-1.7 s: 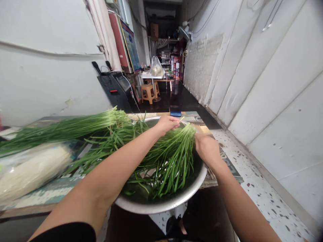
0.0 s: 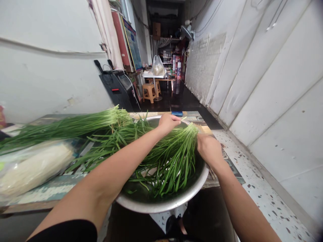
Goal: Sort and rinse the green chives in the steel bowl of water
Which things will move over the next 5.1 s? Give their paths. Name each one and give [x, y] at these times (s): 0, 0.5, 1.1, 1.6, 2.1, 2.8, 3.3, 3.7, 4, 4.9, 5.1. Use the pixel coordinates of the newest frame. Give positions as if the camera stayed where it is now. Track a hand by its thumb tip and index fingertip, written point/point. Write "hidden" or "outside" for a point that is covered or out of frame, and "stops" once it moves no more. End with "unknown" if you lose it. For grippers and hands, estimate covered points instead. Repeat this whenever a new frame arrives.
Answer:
bunch of green chives: [179, 151] [178, 150] [187, 143] [194, 149] [182, 148] stops
left hand: [181, 123]/[181, 120] [182, 124]/[186, 123] [185, 134]/[187, 132] [171, 177]/[173, 151] [172, 126]/[175, 124] [176, 120]/[177, 118] [181, 120]/[182, 116] stops
right hand: [200, 139]/[199, 142] [200, 139]/[200, 142] [211, 131]/[207, 128] [218, 138]/[213, 138] [206, 138]/[204, 142] [199, 135]/[198, 136] [199, 135]/[197, 138] stops

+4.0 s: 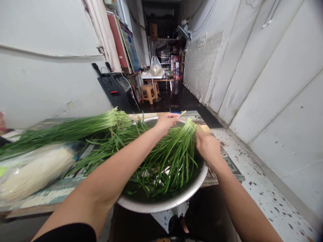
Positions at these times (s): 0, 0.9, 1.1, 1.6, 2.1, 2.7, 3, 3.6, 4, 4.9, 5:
left hand: [180, 119]/[180, 116] [180, 120]/[180, 116] [180, 120]/[180, 117] [181, 120]/[181, 116] [182, 121]/[182, 118] [172, 128]/[176, 127] [173, 130]/[175, 130] [181, 121]/[182, 118] stops

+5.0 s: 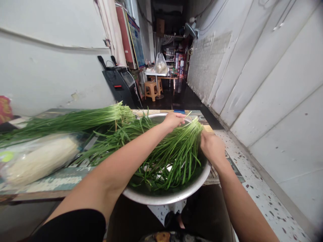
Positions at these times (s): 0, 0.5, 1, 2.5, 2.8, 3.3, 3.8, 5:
bunch of green chives: [184, 145] [184, 145] [184, 145] [183, 145] [184, 144] [196, 139] [195, 144] [183, 146]
left hand: [185, 119]/[187, 117] [184, 120]/[187, 116] [184, 119]/[186, 116] [185, 119]/[188, 116] [189, 122]/[193, 120] [208, 132]/[207, 131] [186, 178]/[182, 174] [182, 119]/[184, 117]
right hand: [202, 135]/[202, 137] [202, 135]/[202, 137] [203, 135]/[202, 138] [202, 135]/[202, 138] [204, 134]/[203, 139] [220, 125]/[214, 123] [217, 134]/[213, 138] [202, 133]/[199, 136]

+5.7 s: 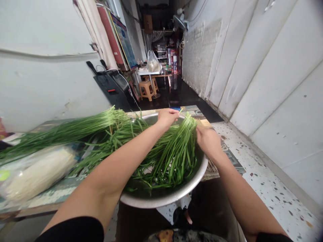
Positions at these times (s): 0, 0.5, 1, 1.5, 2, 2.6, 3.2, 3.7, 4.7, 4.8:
left hand: [180, 115]/[180, 113] [179, 115]/[179, 114] [183, 117]/[185, 116] [174, 123]/[176, 124] [175, 122]/[174, 122] [181, 116]/[183, 115] [181, 116]/[183, 115] [181, 116]/[183, 115] [174, 125]/[176, 125] [176, 127]/[177, 126]

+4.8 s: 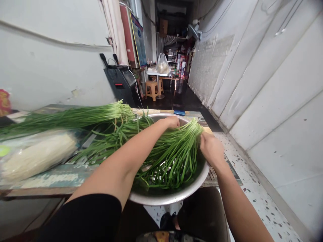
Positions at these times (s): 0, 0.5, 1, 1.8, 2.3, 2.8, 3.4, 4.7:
bunch of green chives: [182, 147] [182, 147] [178, 149] [179, 148] [180, 147] [180, 148] [181, 142] [181, 121]
left hand: [179, 130]/[179, 130] [176, 128]/[178, 127] [186, 119]/[187, 120] [186, 119]/[188, 121] [186, 119]/[188, 121] [186, 119]/[188, 120] [193, 117]/[194, 119] [175, 112]/[174, 90]
right hand: [202, 137]/[201, 140] [201, 136]/[200, 138] [201, 137]/[200, 140] [201, 138]/[200, 141] [201, 137]/[200, 141] [202, 137]/[200, 141] [205, 132]/[201, 136] [207, 101]/[201, 106]

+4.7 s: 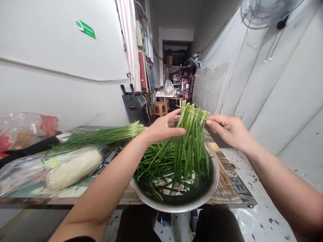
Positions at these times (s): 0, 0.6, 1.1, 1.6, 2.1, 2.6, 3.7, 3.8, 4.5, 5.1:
bunch of green chives: [190, 138] [185, 150] [186, 156] [186, 158] [185, 157] [185, 157] [188, 164] [190, 165] [187, 164] [187, 163]
left hand: [185, 131]/[183, 114] [195, 128]/[196, 128] [193, 135]/[196, 139] [191, 136]/[196, 137] [192, 131]/[196, 132] [194, 133]/[198, 133] [186, 152]/[184, 151] [187, 144]/[188, 145] [190, 138]/[190, 140] [192, 139]/[195, 140]
right hand: [208, 123]/[204, 126] [204, 134]/[198, 134] [208, 143]/[197, 141] [206, 145]/[198, 146] [204, 145]/[199, 146] [201, 143]/[199, 149] [214, 156]/[213, 160] [213, 156]/[212, 160] stops

